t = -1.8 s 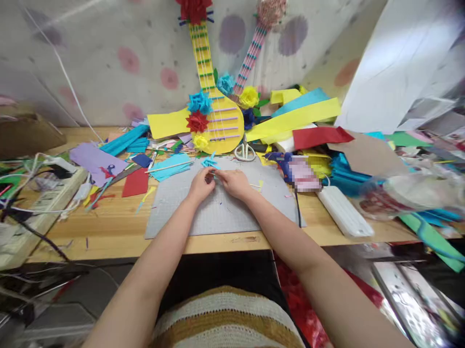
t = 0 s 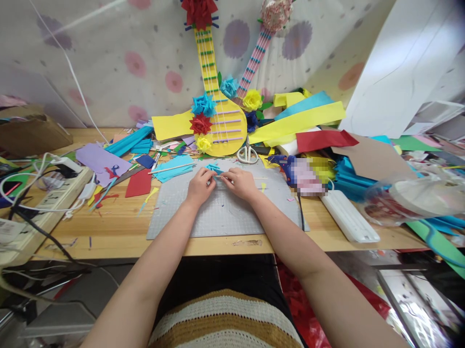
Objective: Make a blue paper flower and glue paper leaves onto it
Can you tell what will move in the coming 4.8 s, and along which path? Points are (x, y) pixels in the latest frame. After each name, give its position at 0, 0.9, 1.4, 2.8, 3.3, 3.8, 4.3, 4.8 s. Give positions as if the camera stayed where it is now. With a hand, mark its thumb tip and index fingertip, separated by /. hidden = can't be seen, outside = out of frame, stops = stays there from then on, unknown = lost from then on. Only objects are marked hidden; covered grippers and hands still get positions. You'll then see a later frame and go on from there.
left hand: (212, 180)/(217, 176) (214, 180)/(217, 177) (212, 179)/(216, 176) (210, 181)/(207, 178) (212, 188)/(214, 185) (214, 188)/(221, 185) (215, 183)/(218, 182) (211, 183)/(213, 184)
right hand: (222, 178)/(221, 177) (219, 179)/(217, 175) (217, 179)/(216, 175) (220, 180)/(223, 184) (219, 187)/(224, 192) (220, 187)/(223, 190) (220, 182)/(224, 190) (220, 183)/(220, 181)

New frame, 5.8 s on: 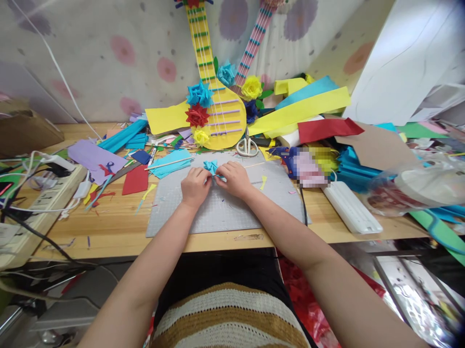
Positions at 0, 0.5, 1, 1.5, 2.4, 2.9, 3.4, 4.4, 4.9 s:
thin wooden stick: (241, 168) (242, 168) (239, 172) (238, 170) (238, 174) (236, 174) (237, 176) stops

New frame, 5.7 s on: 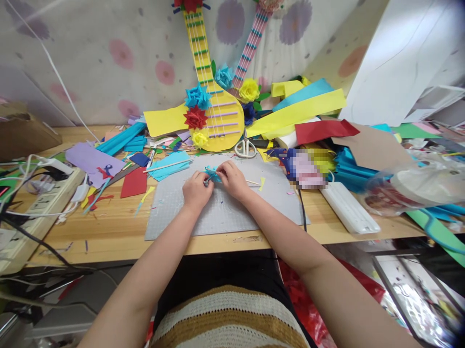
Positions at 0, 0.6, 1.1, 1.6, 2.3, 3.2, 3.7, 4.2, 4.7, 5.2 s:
blue paper flower: (212, 174) (210, 171) (211, 174) (215, 163) (223, 166) (224, 165) (223, 165) (214, 166) (215, 169) (216, 170)
thin wooden stick: (237, 180) (237, 181) (237, 182) (223, 177) (223, 179) (222, 180) (222, 180) (219, 177) (222, 180) (222, 182)
left hand: (209, 181)/(210, 180) (213, 179)/(213, 181) (211, 171)/(207, 175) (213, 171)/(208, 177) (216, 171)/(214, 173) (217, 172)/(213, 175) (215, 172)/(211, 174) (208, 169)/(204, 172) stops
right hand: (219, 172)/(217, 173) (217, 175)/(216, 176) (214, 176)/(212, 178) (220, 169)/(228, 157) (218, 169)/(223, 160) (218, 170)/(225, 161) (218, 170)/(224, 161) (219, 175)/(228, 165) (216, 178)/(223, 180) (215, 173)/(225, 173)

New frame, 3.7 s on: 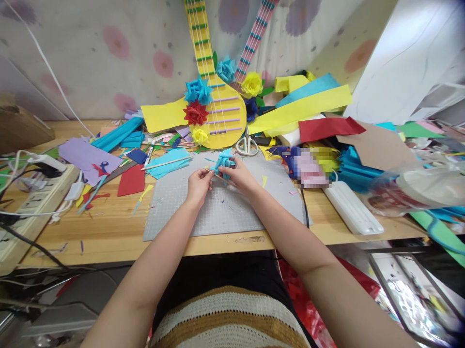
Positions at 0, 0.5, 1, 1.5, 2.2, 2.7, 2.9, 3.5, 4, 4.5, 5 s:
blue paper flower: (224, 163) (215, 164) (215, 167) (217, 168) (222, 163) (222, 162) (222, 162) (220, 165) (221, 165) (215, 162) (214, 164)
left hand: (216, 171)/(212, 173) (209, 167)/(204, 170) (207, 170)/(203, 170) (210, 169)/(207, 171) (214, 166)/(210, 169) (213, 166)/(210, 168) (213, 165)/(209, 167) (213, 167)/(209, 168) (212, 165)/(209, 166) (206, 164)/(203, 167) (209, 167)/(205, 168)
right hand: (219, 168)/(225, 159) (220, 173)/(229, 163) (217, 176)/(224, 179) (216, 171)/(226, 171) (217, 165)/(223, 159) (218, 164)/(226, 157) (218, 164)/(224, 158) (218, 165)/(222, 162) (217, 164)/(222, 158) (215, 173)/(225, 168) (220, 176)/(222, 180)

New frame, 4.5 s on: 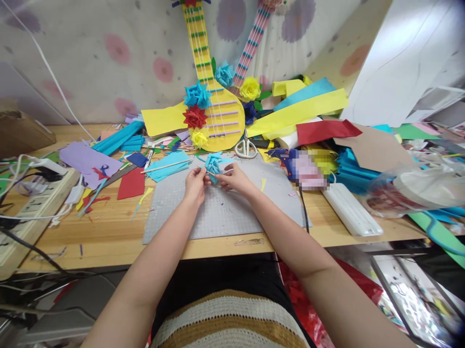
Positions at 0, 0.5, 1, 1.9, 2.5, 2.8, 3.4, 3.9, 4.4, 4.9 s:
blue paper flower: (214, 165) (213, 167) (211, 169) (213, 171) (212, 172) stops
right hand: (215, 176)/(224, 171) (219, 179)/(222, 182) (218, 179)/(220, 183) (223, 174)/(225, 177) (220, 176)/(223, 178) (221, 176)/(224, 178) (221, 177)/(223, 180) (218, 179)/(222, 180) stops

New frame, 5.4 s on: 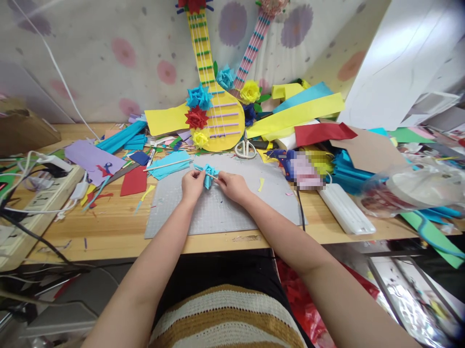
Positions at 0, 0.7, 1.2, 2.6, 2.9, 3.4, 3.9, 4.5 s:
blue paper flower: (209, 175) (211, 174) (207, 171) (209, 168) (207, 166) (209, 164) (216, 166) (219, 165)
thin wooden stick: (216, 178) (216, 177) (215, 178) (216, 171) (217, 167) (216, 172) (223, 176) (226, 172)
left hand: (204, 171)/(204, 176) (205, 175)/(204, 175) (199, 173)/(199, 173) (207, 180)/(202, 170) (203, 178)/(199, 169) (209, 173)/(205, 168) (214, 175)/(214, 171) (215, 175)/(219, 172)
right hand: (216, 181)/(218, 182) (218, 183)/(219, 182) (220, 184)/(222, 183) (222, 174)/(218, 172) (221, 169)/(223, 173) (212, 177)/(216, 172) (216, 176)/(219, 171) (221, 174)/(223, 171)

